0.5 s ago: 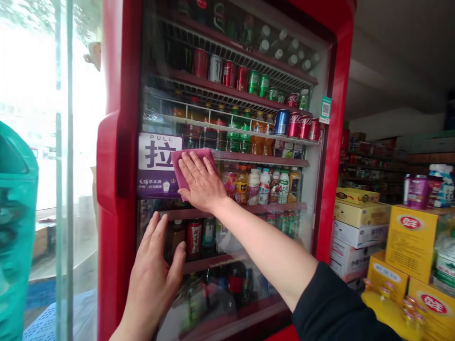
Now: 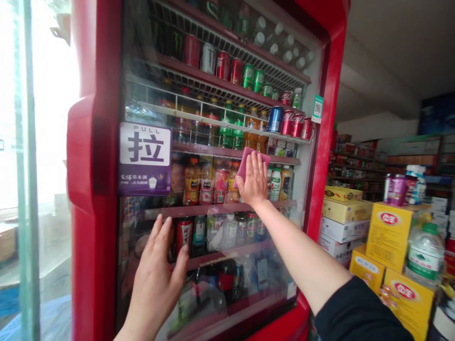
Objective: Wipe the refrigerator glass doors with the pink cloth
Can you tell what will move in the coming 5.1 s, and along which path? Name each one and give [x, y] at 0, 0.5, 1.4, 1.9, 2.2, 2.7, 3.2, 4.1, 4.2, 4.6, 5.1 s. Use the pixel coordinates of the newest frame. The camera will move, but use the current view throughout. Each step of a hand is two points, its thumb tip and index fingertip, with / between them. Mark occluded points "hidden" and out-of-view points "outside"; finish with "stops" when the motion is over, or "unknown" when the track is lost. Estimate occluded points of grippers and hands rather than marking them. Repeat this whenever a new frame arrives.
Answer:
pink cloth: [253, 167] [190, 181] [274, 181] [214, 210] [224, 210] [259, 200] [175, 219] [219, 221] [209, 222] [183, 230] [250, 211]
left hand: [184, 246]/[171, 216] [184, 242]/[168, 212] [212, 241]/[202, 210] unknown
right hand: [236, 177]/[245, 155] [181, 202]/[175, 176] [260, 182]/[276, 168] [202, 233]/[196, 211] [211, 227]/[210, 205] [242, 206]/[258, 191] [150, 237]/[156, 210] [199, 232]/[207, 209] [187, 236]/[194, 213] [171, 254]/[159, 234] [231, 221]/[238, 201]

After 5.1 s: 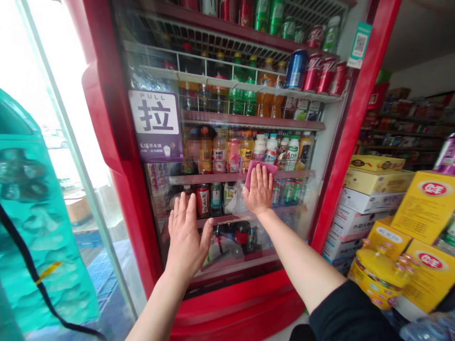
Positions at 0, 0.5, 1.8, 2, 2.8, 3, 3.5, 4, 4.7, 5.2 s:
pink cloth: [260, 178] [217, 189] [226, 180] [251, 165] [293, 177] [261, 166] [289, 148] [280, 172] [301, 127] [326, 135]
right hand: [241, 188]/[248, 169] [209, 205]/[199, 190] [224, 198]/[209, 189] [242, 181]/[235, 164] [284, 177]/[298, 167] [252, 176]/[251, 158] [274, 159]/[278, 138] [266, 179]/[273, 162] [284, 138]/[293, 116] [312, 142]/[326, 125]

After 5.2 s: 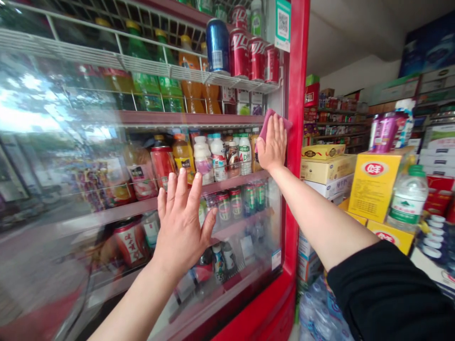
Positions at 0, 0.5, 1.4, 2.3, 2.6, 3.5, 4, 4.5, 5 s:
pink cloth: [273, 130] [280, 174] [225, 213] [62, 246] outside [59, 313] [1, 271] [30, 299] [92, 313]
right hand: [261, 140]/[271, 118] [268, 183]/[279, 164] [211, 225]/[224, 202] [33, 286]/[11, 249] outside outside outside outside outside

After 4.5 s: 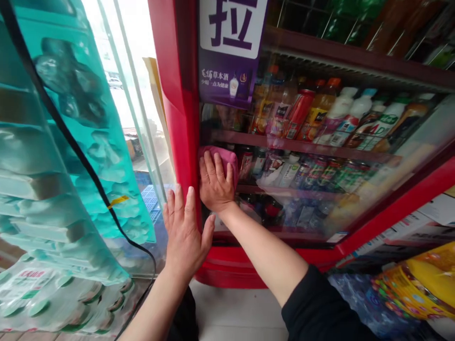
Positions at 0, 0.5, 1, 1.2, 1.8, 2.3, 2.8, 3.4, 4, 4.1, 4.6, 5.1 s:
pink cloth: [219, 166] [232, 190] [294, 188] [306, 182] [279, 187] [327, 187] [335, 176] [352, 177] [376, 196] [368, 195] [334, 197] [299, 232]
left hand: [211, 216]/[192, 188] [238, 217]/[225, 189] [260, 215]/[253, 188] unknown
right hand: [201, 179]/[197, 158] [219, 203]/[212, 188] [276, 196]/[279, 182] [284, 188]/[299, 173] [268, 201]/[263, 187] [306, 193]/[315, 179] [311, 180]/[334, 168] [326, 183]/[339, 166] [373, 188]/[391, 191] [366, 188]/[381, 192] [335, 194]/[336, 187] [310, 223]/[296, 216]

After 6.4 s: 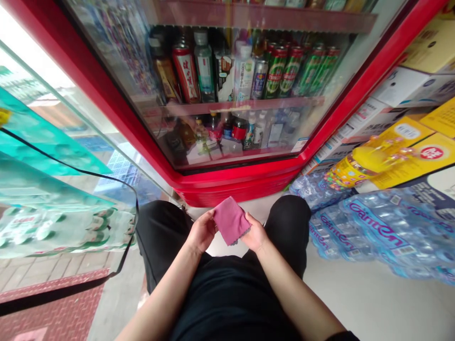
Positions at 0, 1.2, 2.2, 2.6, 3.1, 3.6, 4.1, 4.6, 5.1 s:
pink cloth: [231, 221] [199, 179] outside outside hidden hidden hidden hidden hidden
left hand: [217, 211]/[217, 211] [190, 175]/[188, 165] unknown

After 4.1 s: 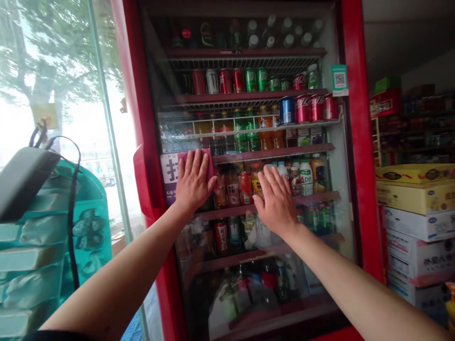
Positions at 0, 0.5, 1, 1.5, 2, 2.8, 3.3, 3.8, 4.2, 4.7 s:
pink cloth: [196, 167] [239, 152] [243, 161] [272, 152] [284, 156] [315, 146] [313, 152] [310, 154] [334, 145] [341, 161]
left hand: [219, 177]/[210, 153] [258, 166]/[254, 143] [261, 176]/[260, 152] [287, 167]/[287, 144] [298, 170]/[300, 147] [330, 162]/[332, 140] [327, 168]/[332, 145] [326, 169]/[327, 146] [351, 160]/[352, 138] [360, 176]/[361, 154]
right hand: [255, 195]/[256, 171] [277, 209]/[279, 186] [293, 208]/[296, 184] [304, 200]/[306, 176] [328, 196]/[332, 172] unknown

